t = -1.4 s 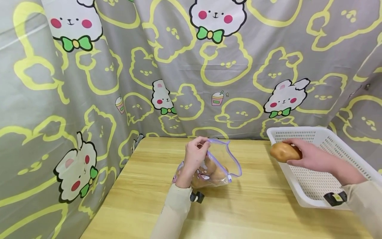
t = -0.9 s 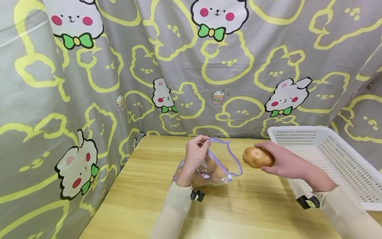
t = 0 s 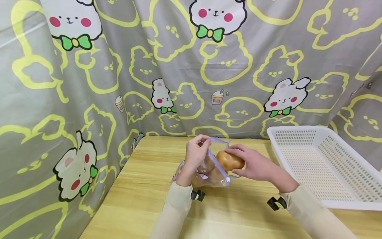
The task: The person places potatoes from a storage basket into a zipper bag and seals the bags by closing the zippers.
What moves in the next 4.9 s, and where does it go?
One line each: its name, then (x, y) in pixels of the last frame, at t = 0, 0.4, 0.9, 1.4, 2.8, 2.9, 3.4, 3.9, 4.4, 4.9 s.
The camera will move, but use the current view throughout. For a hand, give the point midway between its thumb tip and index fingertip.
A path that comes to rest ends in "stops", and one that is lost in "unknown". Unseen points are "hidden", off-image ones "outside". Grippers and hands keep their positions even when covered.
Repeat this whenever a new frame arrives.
brown potato: (230, 160) (223, 158) (209, 163) hidden (226, 148) (227, 149) hidden hidden hidden hidden
clear printed zipper bag with purple seal: (207, 167) (207, 166) (206, 167) (209, 164) (227, 157) (227, 157) (226, 156) (223, 160) (226, 163) (223, 164)
left hand: (211, 141) (213, 140) (212, 140) (211, 136) (204, 140) (204, 139) (200, 132) (195, 134) (222, 134) (249, 136)
right hand: (230, 162) (226, 163) (225, 164) (225, 174) (255, 134) (256, 135) (261, 136) (260, 136) (257, 136) (257, 136)

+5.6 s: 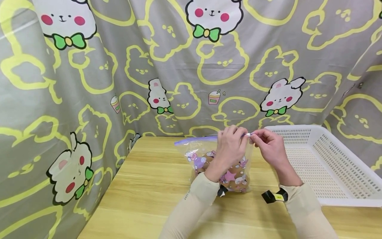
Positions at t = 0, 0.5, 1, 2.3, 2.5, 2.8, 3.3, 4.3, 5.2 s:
clear printed zipper bag with purple seal: (220, 165) (220, 165) (219, 165) (225, 165) (226, 165) (228, 166) (227, 167) (220, 157) (220, 158)
left hand: (249, 136) (247, 137) (245, 137) (210, 140) (205, 141) (195, 142) (187, 145) (191, 130) (203, 150)
right hand: (254, 137) (254, 137) (255, 137) (261, 137) (261, 137) (267, 137) (268, 141) (245, 129) (239, 147)

